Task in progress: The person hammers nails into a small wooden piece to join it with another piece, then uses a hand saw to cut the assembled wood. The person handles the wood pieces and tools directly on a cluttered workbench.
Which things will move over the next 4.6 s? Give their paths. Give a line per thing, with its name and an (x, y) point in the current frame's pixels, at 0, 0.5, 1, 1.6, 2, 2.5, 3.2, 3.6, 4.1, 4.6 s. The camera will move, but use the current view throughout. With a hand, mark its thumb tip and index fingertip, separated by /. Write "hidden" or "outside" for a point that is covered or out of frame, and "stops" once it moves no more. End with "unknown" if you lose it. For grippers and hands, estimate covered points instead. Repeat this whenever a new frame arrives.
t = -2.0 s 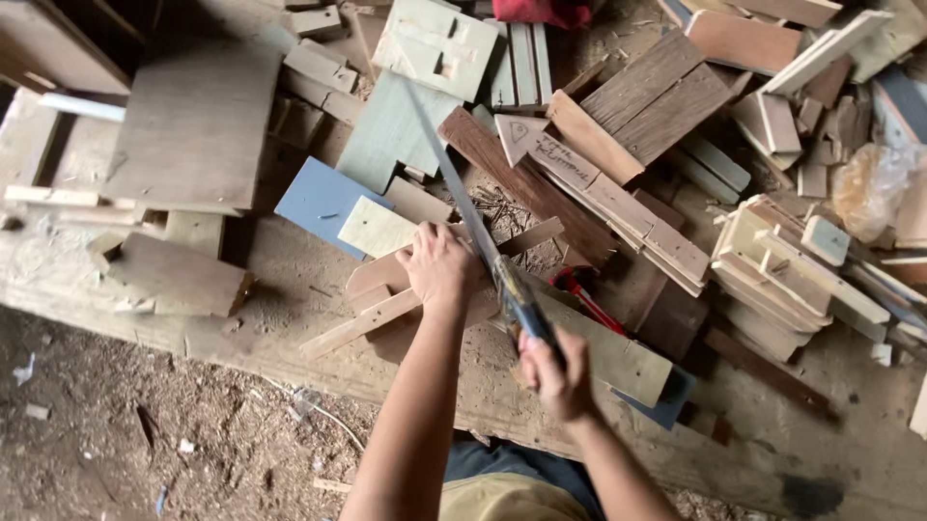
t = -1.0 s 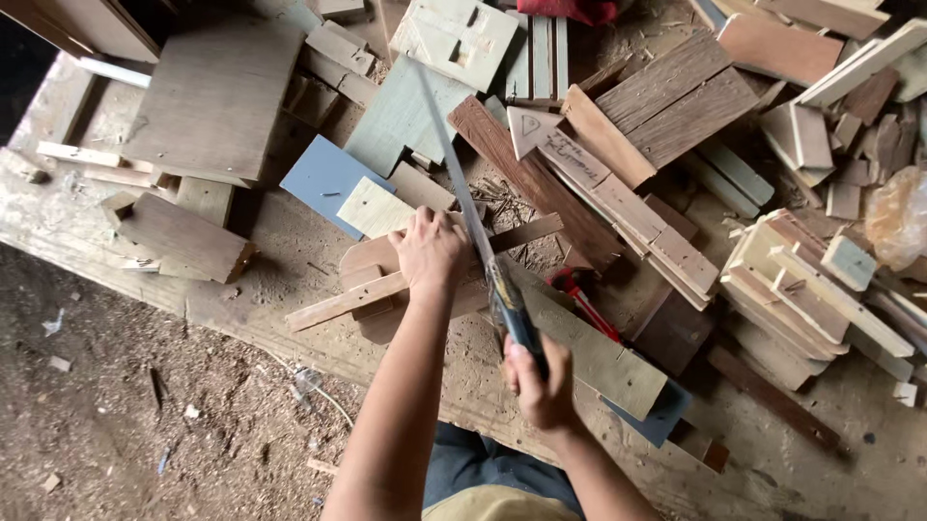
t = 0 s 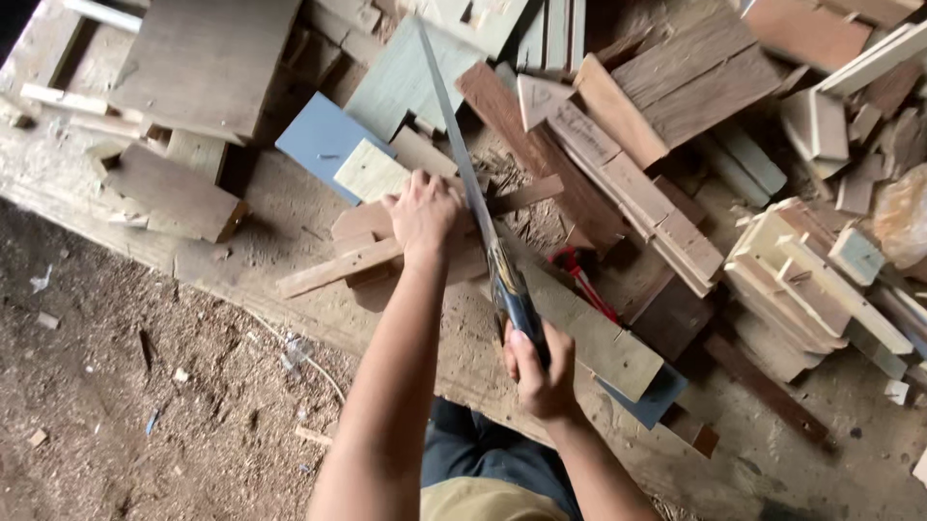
hand saw with black and yellow handle: (485, 224) (477, 231) (478, 243) (470, 211) (497, 290) (501, 305) (474, 203) (496, 287) (493, 284) (505, 299)
right hand: (516, 347)/(510, 365) (521, 367)/(513, 377) (524, 363)/(516, 378) (506, 351)/(495, 351) (539, 388)/(524, 386) (539, 408)/(525, 411) (510, 317)/(497, 326) (530, 374)/(518, 381) (532, 405)/(518, 410) (542, 393)/(525, 405)

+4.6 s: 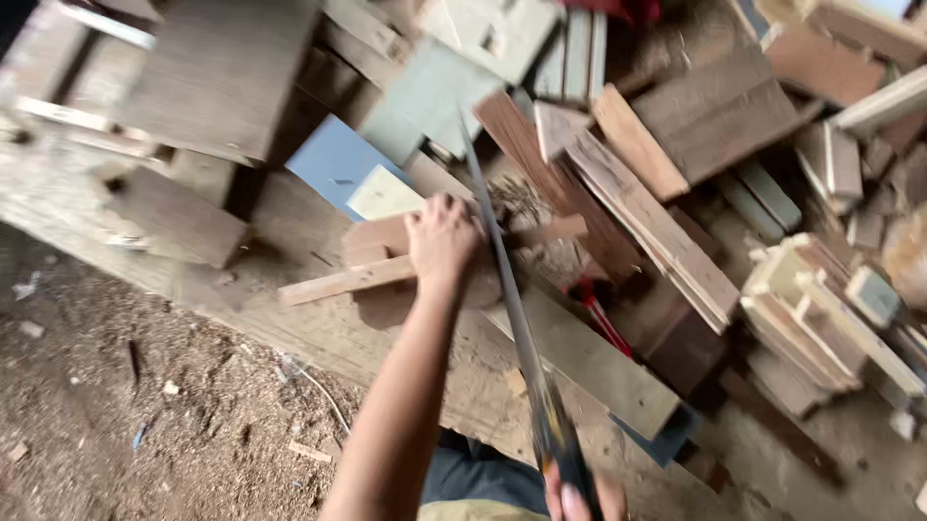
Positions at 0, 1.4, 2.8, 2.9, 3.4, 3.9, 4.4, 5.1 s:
hand saw with black and yellow handle: (523, 340) (512, 330) (500, 259) (502, 270) (501, 264) (491, 244) (483, 230) (564, 305)
left hand: (465, 231)/(457, 216) (451, 214)/(449, 211) (453, 210)/(449, 204) (455, 211)/(449, 205) (456, 204)/(451, 206) (457, 203)/(450, 204) (455, 205)/(451, 198) (467, 272)/(476, 231)
right hand: (561, 441)/(543, 451) (552, 428)/(542, 433) (531, 381)/(519, 386) (534, 402)/(522, 405) (542, 397)/(528, 398) (533, 371)/(519, 379) (509, 342)/(499, 350) (578, 422)/(587, 426)

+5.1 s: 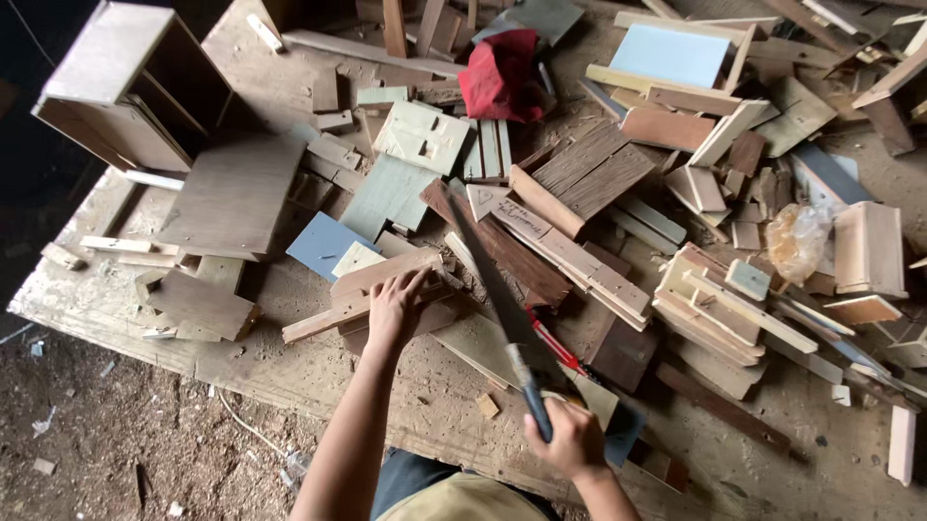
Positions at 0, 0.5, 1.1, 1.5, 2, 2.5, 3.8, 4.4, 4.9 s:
hand saw with black and yellow handle: (510, 321) (522, 353) (513, 333) (513, 333) (513, 333) (513, 333) (513, 320) (533, 324) (485, 288)
rounded wooden piece with nailed strips: (388, 301) (436, 344) (432, 333) (374, 300) (393, 299) (396, 302) (417, 276) (403, 288) (414, 298)
left hand: (424, 300)/(428, 265) (419, 354)/(398, 329) (403, 359)/(386, 337) (351, 320)/(337, 302) (352, 295)/(336, 297) (351, 294)/(322, 279) (469, 355)/(485, 330) (430, 300)/(435, 290) (440, 294)/(442, 284)
right hand: (531, 415)/(542, 422) (520, 476)/(537, 432) (445, 412)/(476, 353) (389, 391)/(435, 330) (462, 360)/(464, 328) (488, 347)/(476, 318) (508, 410)/(528, 418) (550, 418)/(557, 420) (495, 391)/(500, 384)

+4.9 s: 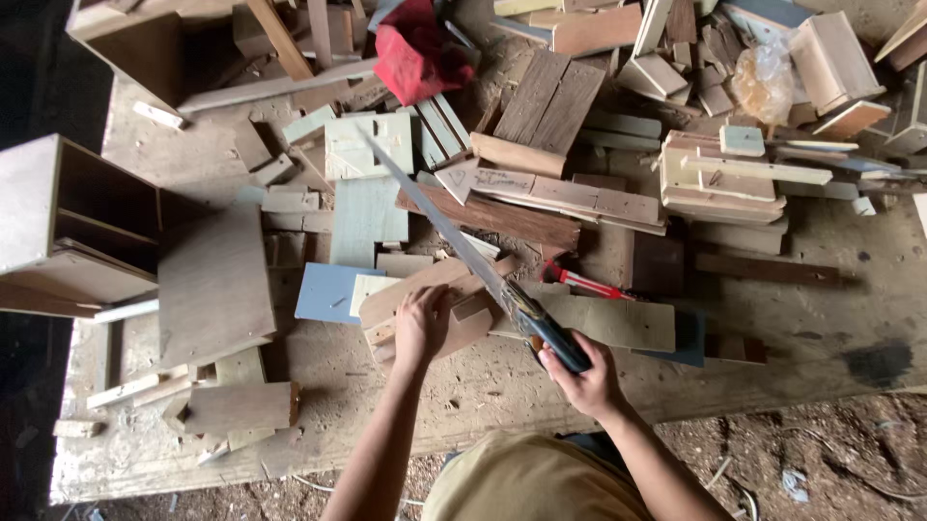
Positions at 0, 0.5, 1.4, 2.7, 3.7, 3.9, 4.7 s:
hand saw with black and yellow handle: (485, 272) (473, 282) (466, 275) (472, 297) (478, 307) (488, 324) (480, 307)
left hand: (447, 297)/(445, 286) (443, 262)/(442, 274) (448, 256)/(442, 261) (433, 264)/(424, 261) stops
right hand: (543, 360)/(544, 350) (525, 389)/(529, 384) (512, 386)/(518, 379) (516, 409)/(520, 406) (523, 430)/(525, 413) (540, 448)/(539, 435) (529, 424)/(535, 416)

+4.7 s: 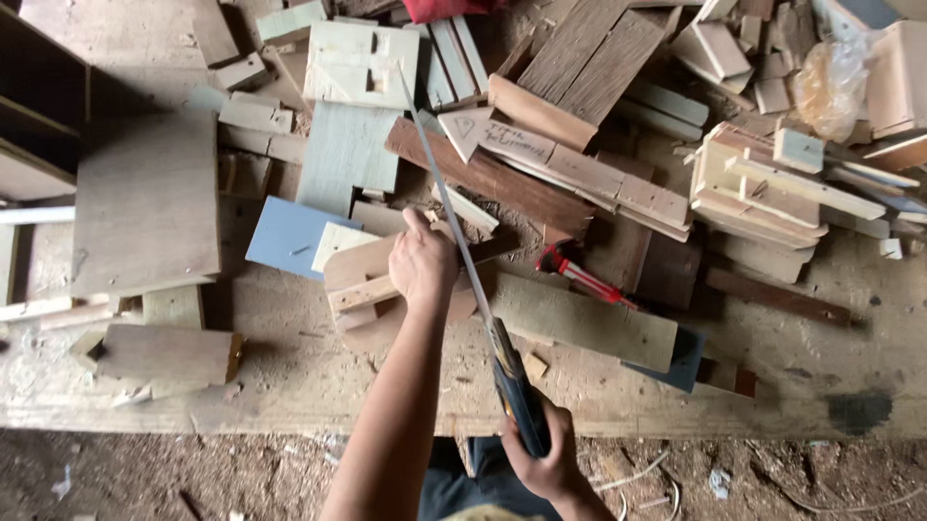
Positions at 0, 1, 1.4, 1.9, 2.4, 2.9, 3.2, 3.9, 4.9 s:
hand saw with black and yellow handle: (477, 287) (475, 277) (483, 296) (482, 305) (489, 305) (486, 302) (474, 272) (483, 301) (483, 314)
right hand: (506, 421)/(515, 415) (519, 406)/(509, 396) (531, 424)/(518, 421) (531, 438)/(519, 436) (546, 452)/(533, 447) (539, 454)/(526, 455) (516, 407)/(507, 412) (533, 460)/(515, 443) (517, 448)/(497, 427)

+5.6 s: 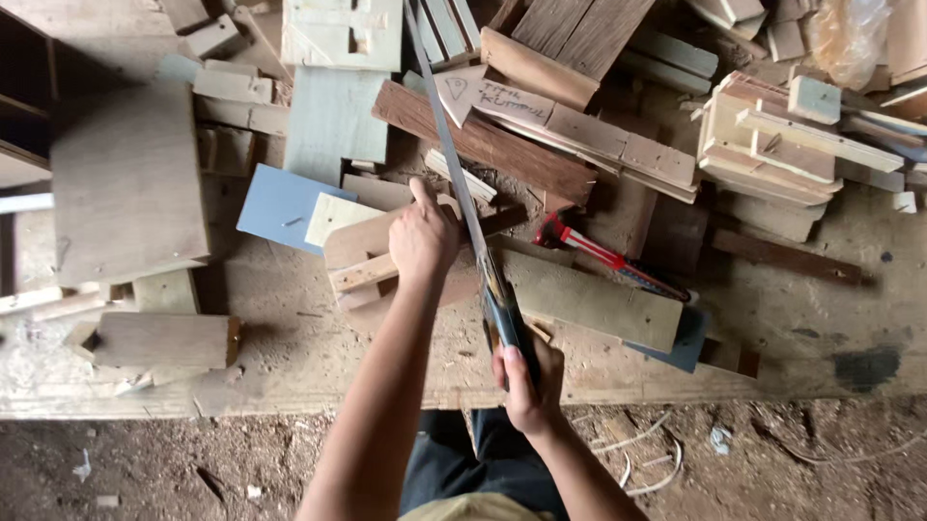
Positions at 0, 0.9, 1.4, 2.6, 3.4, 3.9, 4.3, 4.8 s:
hand saw with black and yellow handle: (471, 224) (475, 241) (477, 263) (448, 246) (462, 232) (470, 259) (507, 309) (500, 295)
rounded wooden piece with nailed strips: (403, 263) (401, 267) (399, 270) (398, 286) (402, 275) stops
left hand: (428, 211)/(418, 198) (434, 213)/(413, 187) (442, 212)/(427, 197) (441, 262)/(448, 240) (460, 253)/(454, 245) (454, 255)/(454, 242) (445, 250)/(446, 234) (458, 250)/(445, 231)
right hand: (510, 365)/(501, 376) (522, 384)/(508, 391) (515, 376)/(501, 392) (493, 359)/(490, 372) (520, 337)/(518, 360) (539, 371)/(538, 389) (592, 445)/(582, 448) (586, 437)/(577, 439)

